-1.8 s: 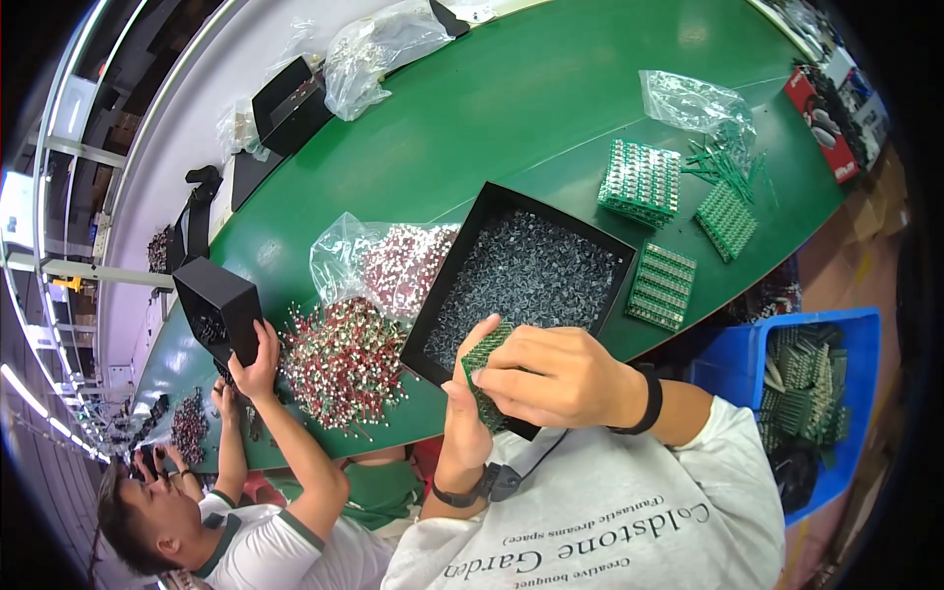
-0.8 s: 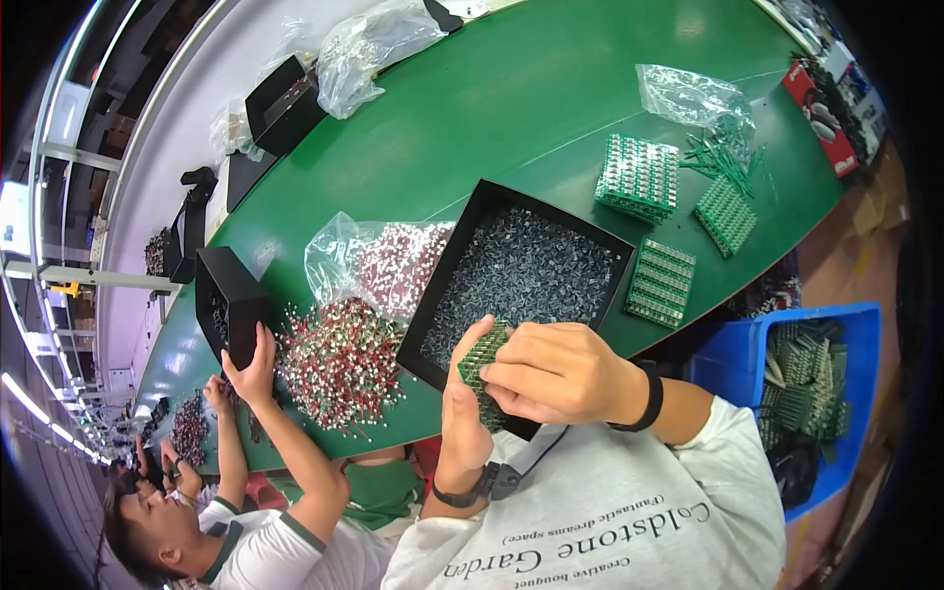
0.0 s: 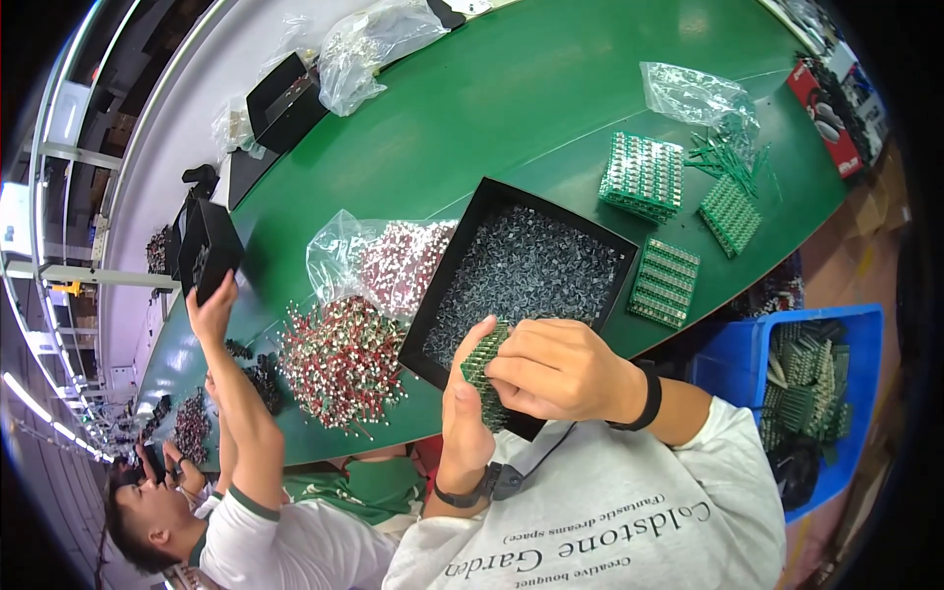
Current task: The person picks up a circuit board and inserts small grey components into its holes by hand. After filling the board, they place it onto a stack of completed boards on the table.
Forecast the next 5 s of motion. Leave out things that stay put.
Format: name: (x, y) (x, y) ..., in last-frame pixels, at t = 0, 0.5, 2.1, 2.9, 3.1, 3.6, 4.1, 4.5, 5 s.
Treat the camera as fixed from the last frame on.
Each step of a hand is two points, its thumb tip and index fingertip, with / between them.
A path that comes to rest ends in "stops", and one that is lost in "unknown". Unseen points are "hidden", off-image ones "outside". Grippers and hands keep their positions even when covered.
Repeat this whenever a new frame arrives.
green circuit board: (484, 372) (485, 372) (492, 378) (483, 377) (477, 373) (487, 379) (484, 382) (465, 378) (468, 378)
left hand: (454, 383)/(485, 320) (449, 382)/(485, 319) (454, 390)/(490, 317) (435, 388)/(483, 323) (429, 387)/(477, 320) (436, 386)/(481, 323) (427, 387)/(472, 327) (402, 390)/(451, 321) (407, 391)/(455, 322)
right hand: (506, 375)/(500, 371) (510, 369)/(504, 365) (526, 351)/(517, 345) (522, 350)/(513, 345) (532, 347)/(525, 343) (527, 349)/(529, 344) (530, 346)/(524, 342) (524, 349)/(516, 345) (526, 351)/(525, 350)

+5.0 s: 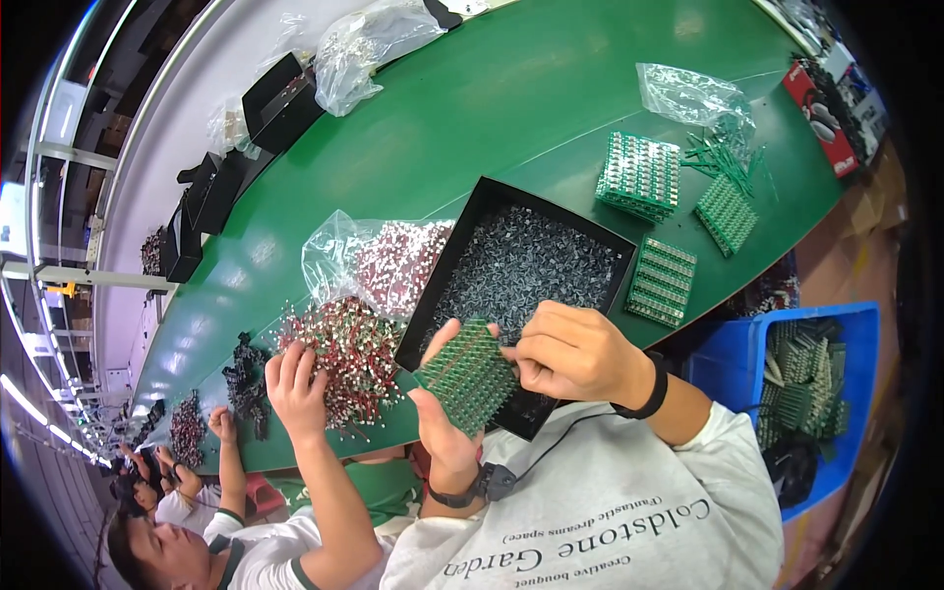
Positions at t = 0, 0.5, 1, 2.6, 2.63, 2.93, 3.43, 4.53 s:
left hand: (405, 391)/(453, 321) (418, 391)/(462, 321) (403, 391)/(451, 321) (427, 390)/(463, 318) (429, 389)/(464, 318) (427, 387)/(462, 317) (431, 388)/(462, 317) (436, 390)/(462, 319)
right hand: (524, 351)/(523, 349) (521, 360)/(521, 356) (524, 357)/(525, 352) (505, 374)/(500, 372) (507, 373)/(501, 370) (500, 376)/(494, 374) (496, 382)/(489, 378) (496, 393)/(486, 391)

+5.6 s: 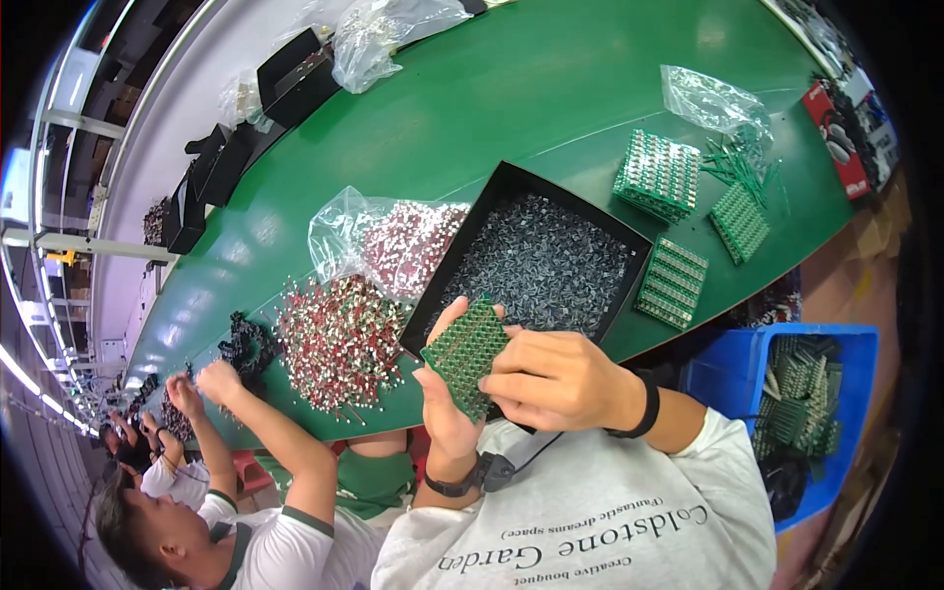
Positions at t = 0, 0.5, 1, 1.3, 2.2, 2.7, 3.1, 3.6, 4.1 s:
green circuit board: (468, 355) (502, 300) (512, 285) (486, 321) (484, 344) (464, 344) (467, 343) (458, 339) (478, 344)
left hand: (408, 371)/(455, 298) (482, 326)/(498, 266) (499, 306)/(513, 255) (461, 344)/(484, 282) (447, 355)/(481, 292) (416, 342)/(457, 286) (424, 345)/(454, 282) (411, 340)/(446, 281) (425, 351)/(469, 290)
right hand: (503, 394)/(493, 386) (525, 375)/(522, 367) (542, 346)/(533, 334) (513, 374)/(499, 364) (516, 378)/(507, 370) (495, 387)/(512, 380) (483, 372)/(499, 368) (490, 376)/(505, 371) (526, 373)/(517, 362)

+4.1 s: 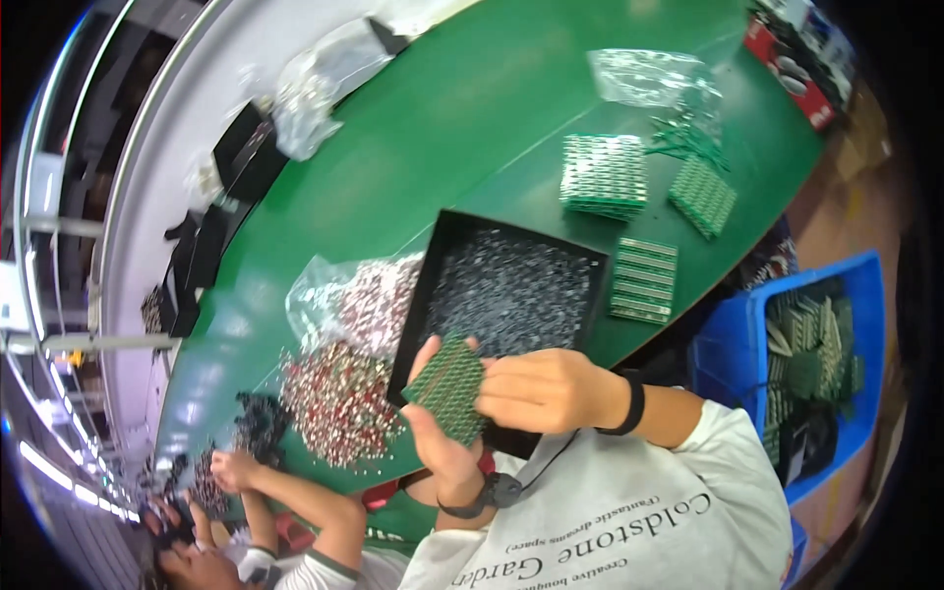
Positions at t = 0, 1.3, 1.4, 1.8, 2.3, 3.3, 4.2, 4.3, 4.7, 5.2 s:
left hand: (396, 408)/(431, 340) (394, 418)/(430, 345) (395, 420)/(431, 343) (389, 417)/(421, 338) (382, 421)/(420, 343) (377, 417)/(415, 342) (395, 414)/(428, 342) (392, 415)/(429, 339) (393, 417)/(427, 340) (402, 415)/(428, 337)
right hand: (501, 406)/(488, 399) (494, 405)/(490, 397) (494, 403)/(490, 395) (494, 383)/(486, 383) (496, 384)/(483, 379) (498, 378)/(491, 374) (496, 384)/(486, 382) (500, 382)/(490, 380) (496, 392)/(482, 392) (494, 402)/(488, 398)

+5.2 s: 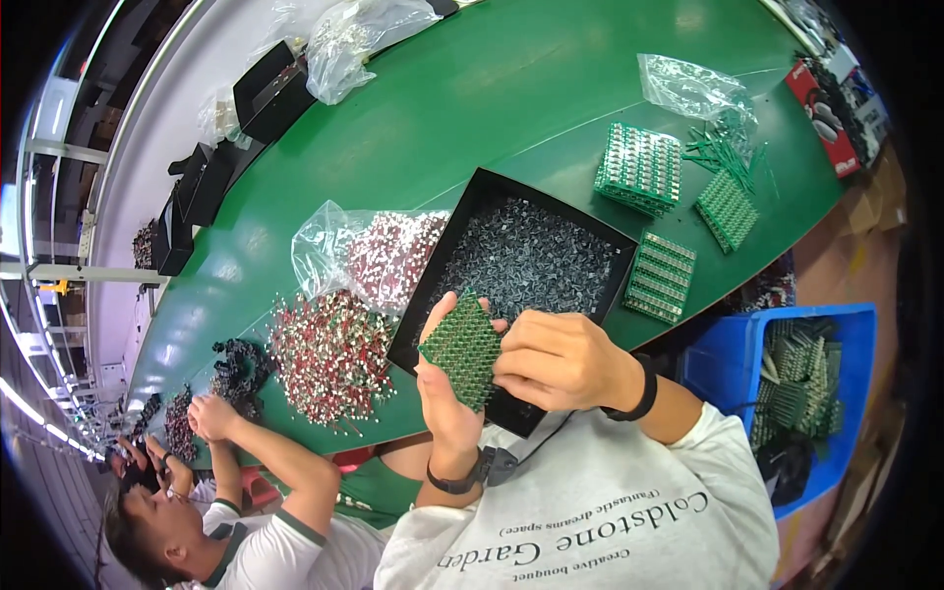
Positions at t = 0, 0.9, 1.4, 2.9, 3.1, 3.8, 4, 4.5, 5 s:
green circuit board: (463, 350) (471, 352) (440, 352) hidden (436, 322) (443, 327) (440, 325) (472, 343) (465, 351)
left hand: (416, 370)/(447, 294) (447, 386)/(446, 300) (393, 387)/(408, 307) unknown
right hand: (506, 372)/(504, 366) (511, 397)/(507, 389) (494, 412)/(481, 408) (481, 383)/(473, 372) (481, 389)/(472, 381) (485, 387)/(483, 375) (482, 385)/(482, 372) (528, 379)/(528, 374) (503, 406)/(491, 397)

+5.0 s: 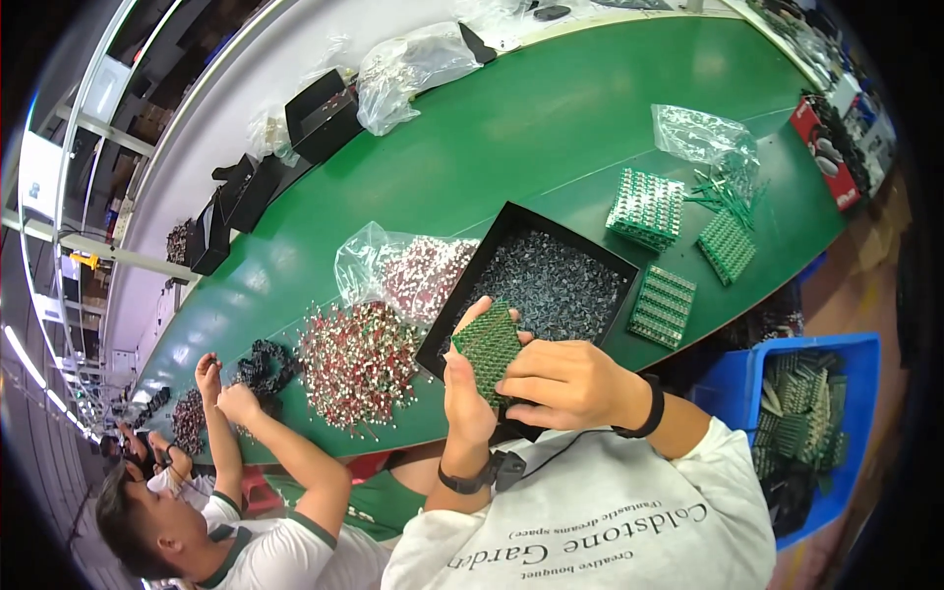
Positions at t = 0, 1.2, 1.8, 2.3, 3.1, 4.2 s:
green circuit board: (488, 351) (498, 343) (494, 349) (479, 324) (484, 314) (480, 321)
left hand: (444, 353)/(482, 300) (450, 339)/(491, 293) (441, 346)/(482, 292) (426, 316)/(471, 271) (431, 309)/(473, 264) (422, 316)/(467, 269)
right hand: (517, 405)/(508, 391) (524, 392)/(519, 380) (525, 382)/(517, 370) (518, 362)/(511, 359) (523, 360)/(515, 350) (526, 348)/(526, 342)

